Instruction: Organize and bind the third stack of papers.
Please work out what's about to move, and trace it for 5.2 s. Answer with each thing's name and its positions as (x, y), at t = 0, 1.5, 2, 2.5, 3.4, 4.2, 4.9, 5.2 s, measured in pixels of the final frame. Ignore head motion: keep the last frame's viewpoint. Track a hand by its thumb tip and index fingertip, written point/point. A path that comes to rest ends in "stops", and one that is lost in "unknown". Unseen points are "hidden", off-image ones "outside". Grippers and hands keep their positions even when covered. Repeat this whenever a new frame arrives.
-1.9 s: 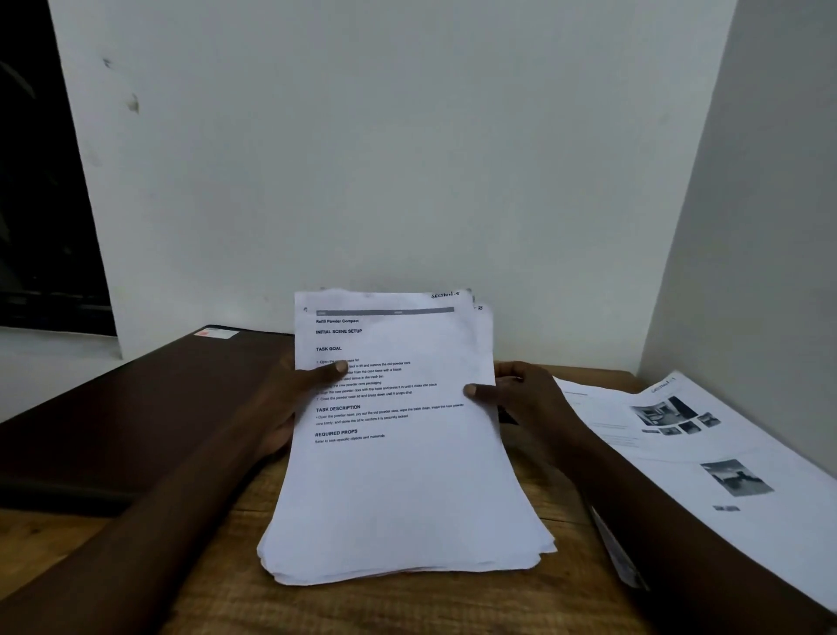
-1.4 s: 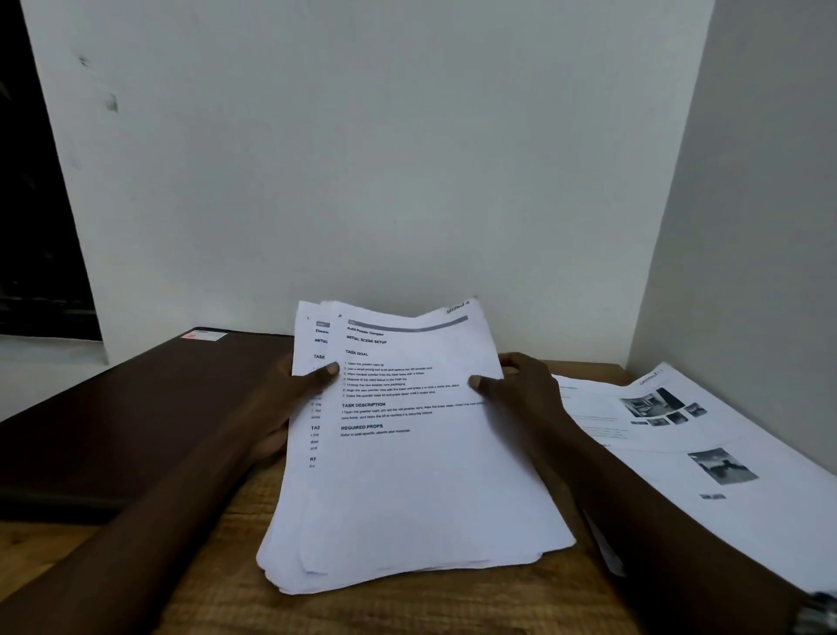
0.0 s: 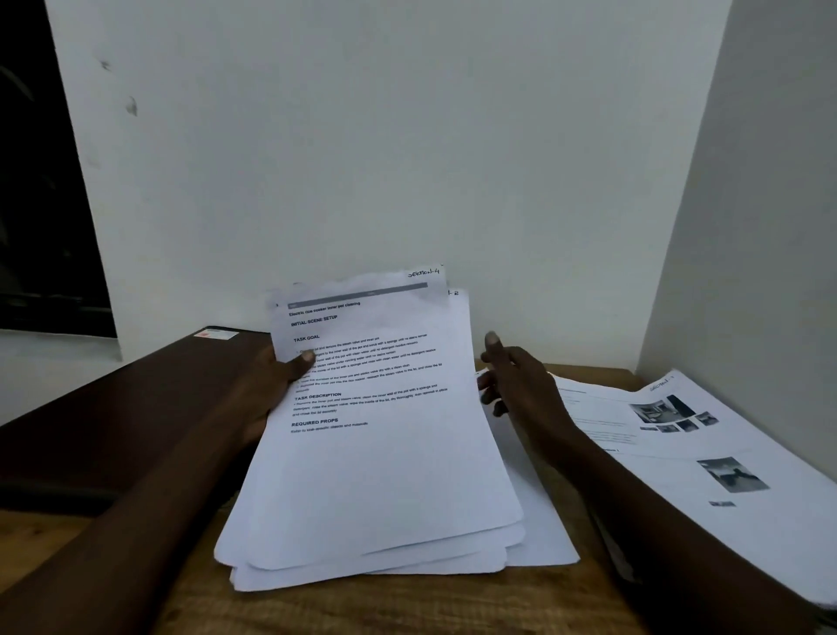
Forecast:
stack of printed text sheets: (379, 429) (314, 358) (385, 425) (398, 431) (301, 346) (387, 427) (459, 440) (380, 413)
left hand: (312, 357)/(320, 339) (260, 337)/(268, 338) (331, 336)/(341, 347) (336, 354)/(346, 354) (266, 327)/(278, 332) (327, 355)/(343, 351) unknown
right hand: (486, 337)/(480, 363) (498, 409)/(511, 416) (474, 345)/(472, 374) (463, 378)/(479, 360) (528, 392)/(523, 397) (454, 371)/(468, 373) (543, 385)/(539, 389) (520, 408)/(513, 403)

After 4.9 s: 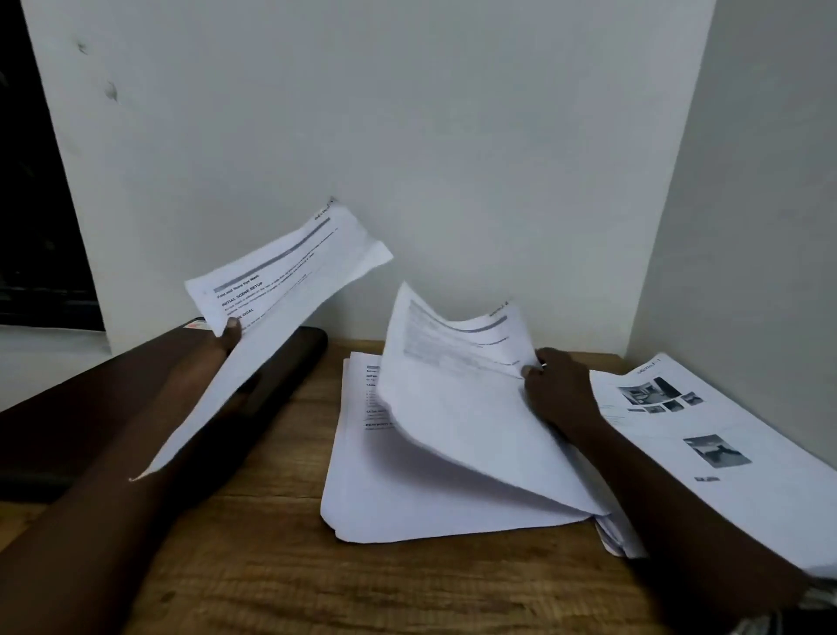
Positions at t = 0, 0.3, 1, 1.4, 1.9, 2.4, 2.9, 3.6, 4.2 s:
stack of printed text sheets: (451, 426) (372, 400) (420, 440) (415, 448) (413, 401) (417, 210) (417, 258) (456, 365) (416, 461)
right hand: (534, 369)/(530, 373) (511, 392)/(505, 388) (479, 388)/(501, 374) (482, 403)/(503, 398) (459, 357)/(460, 368) (489, 250)/(482, 268) (463, 302)/(470, 299) (516, 290)/(514, 300) (473, 363)/(472, 364)

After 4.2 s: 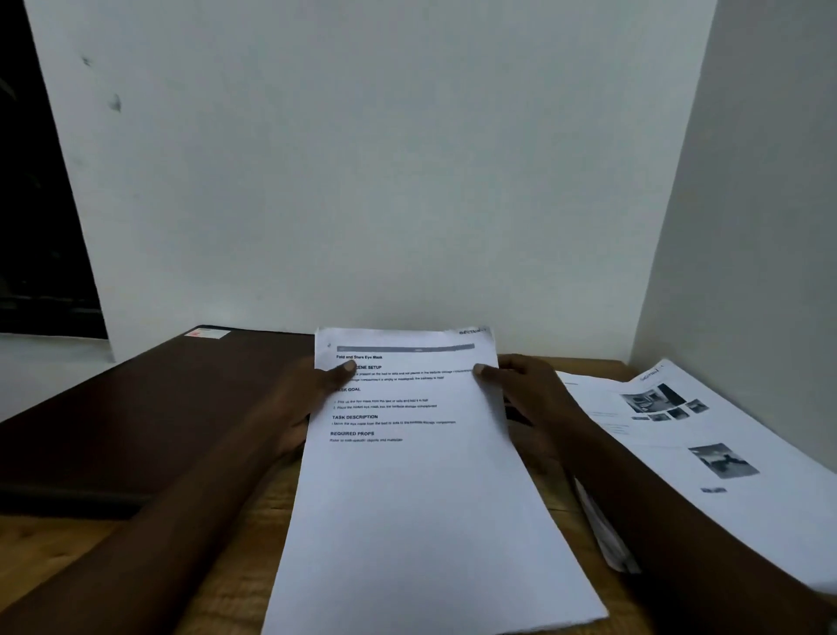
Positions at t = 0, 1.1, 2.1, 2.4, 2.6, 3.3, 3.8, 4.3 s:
left hand: (358, 371)/(371, 364) (348, 361)/(350, 359) (347, 356)/(356, 355) (342, 357)/(351, 354) (341, 355)/(347, 354) (333, 353)/(338, 352) (343, 356)/(351, 353) (329, 352)/(333, 351)
right hand: (474, 371)/(473, 372) (496, 360)/(501, 359) (480, 352)/(517, 337) (485, 352)/(504, 341) (485, 351)/(500, 354) (466, 332)/(461, 369) (485, 350)/(505, 337) (484, 353)/(485, 345)

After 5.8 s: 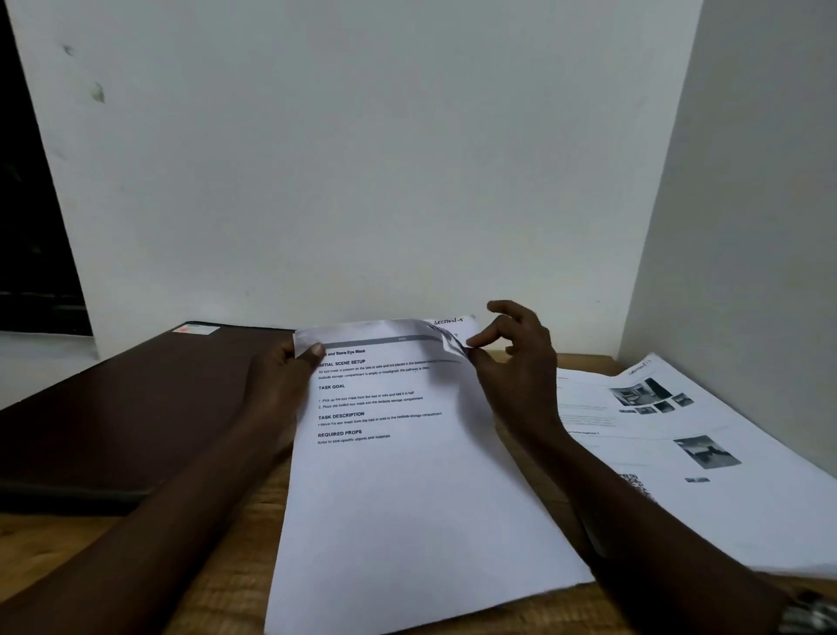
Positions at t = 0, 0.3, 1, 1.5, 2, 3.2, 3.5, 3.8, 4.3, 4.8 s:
stack of printed text sheets: (405, 465) (399, 462) (403, 463) (417, 400) (404, 254) (439, 425) (441, 457) (418, 479) (413, 492) (418, 495)
left hand: (322, 349)/(330, 345) (313, 347)/(320, 345) (321, 348)/(328, 345) (355, 335)/(377, 330) (326, 229)/(337, 211) (383, 381)/(405, 365) (387, 377)/(405, 376) (352, 368)/(357, 374) (350, 384)/(357, 362) (348, 381)/(353, 364)
right hand: (464, 347)/(468, 347) (447, 326)/(443, 360) (483, 299)/(457, 335) (468, 335)/(471, 339) (468, 262)/(471, 256) (520, 278)/(505, 298) (516, 316)/(514, 331) (479, 356)/(480, 374) (485, 375)/(475, 373) (488, 377)/(473, 370)

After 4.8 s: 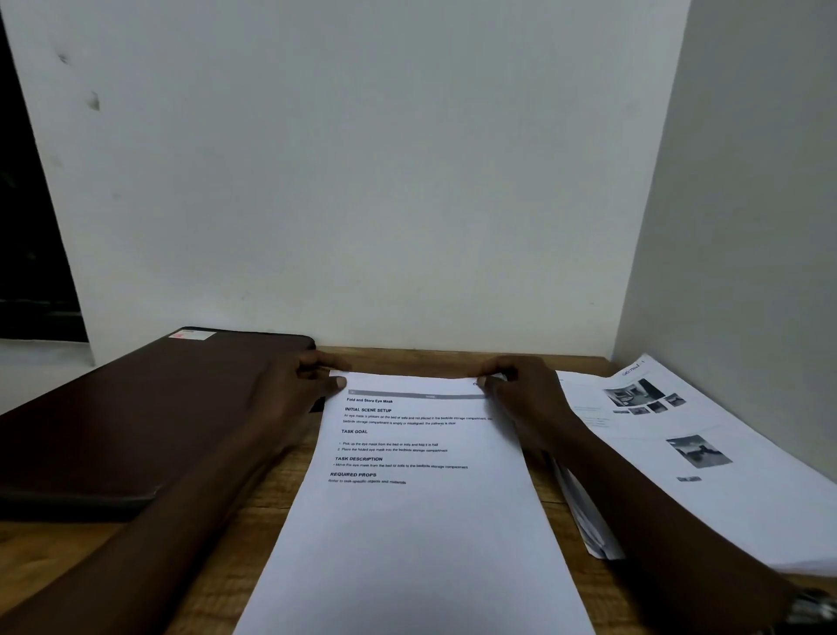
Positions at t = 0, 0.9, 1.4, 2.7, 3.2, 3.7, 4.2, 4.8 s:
stack of printed text sheets: (413, 498) (428, 505) (432, 503) (420, 502) (407, 506) (401, 508) (394, 506) (395, 497)
small blue and silver stapler: hidden (496, 379) (489, 342) (366, 386) (371, 384) (369, 385) (376, 383) (434, 383)
left hand: (343, 384)/(348, 368) (341, 398)/(339, 394) (339, 398)/(340, 394) (338, 376)/(350, 378) (375, 413)/(370, 383) (368, 387)/(344, 401) (365, 411)/(364, 353) (363, 374)/(365, 377)
right hand: (482, 379)/(468, 373) (486, 383)/(501, 372) (480, 349)/(483, 356) (347, 404)/(354, 371) (355, 391)/(362, 370) (360, 387)/(361, 374) (371, 399)/(372, 371) (437, 386)/(434, 380)

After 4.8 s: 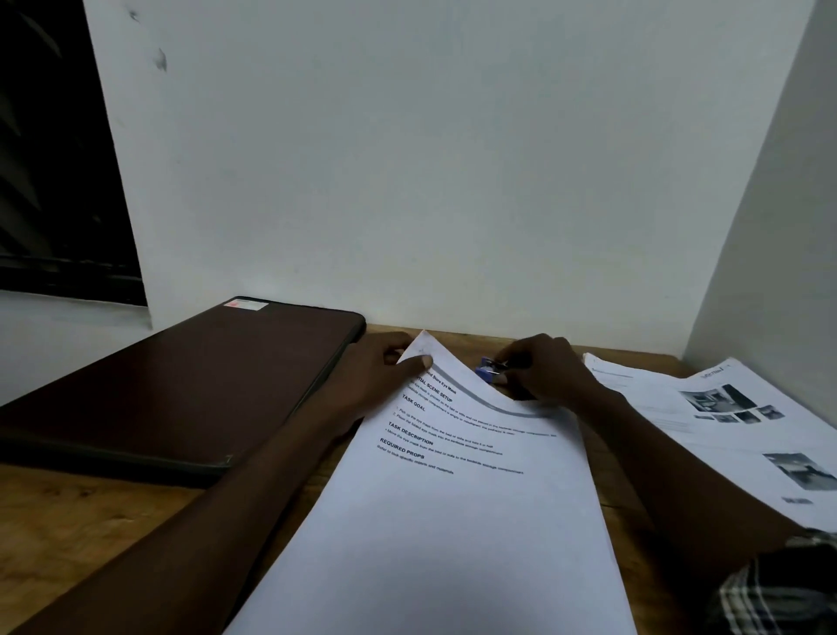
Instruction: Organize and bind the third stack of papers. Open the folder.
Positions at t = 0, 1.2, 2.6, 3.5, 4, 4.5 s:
stack of printed text sheets: (460, 487) (459, 483) (462, 434) (754, 488) (749, 436) (749, 436)
small blue and silver stapler: (497, 371) hidden hidden (509, 376) (503, 372) (538, 349)
left hand: (429, 356)/(432, 359) (436, 340)/(423, 338) (373, 316)/(371, 319) (628, 431)/(613, 402) (481, 353)/(485, 359) (479, 341)/(481, 346)
right hand: (498, 374)/(494, 367) (451, 346)/(448, 342) (554, 393)/(541, 387) (757, 425)/(753, 392) (508, 383)/(513, 355) (552, 347)/(566, 346)

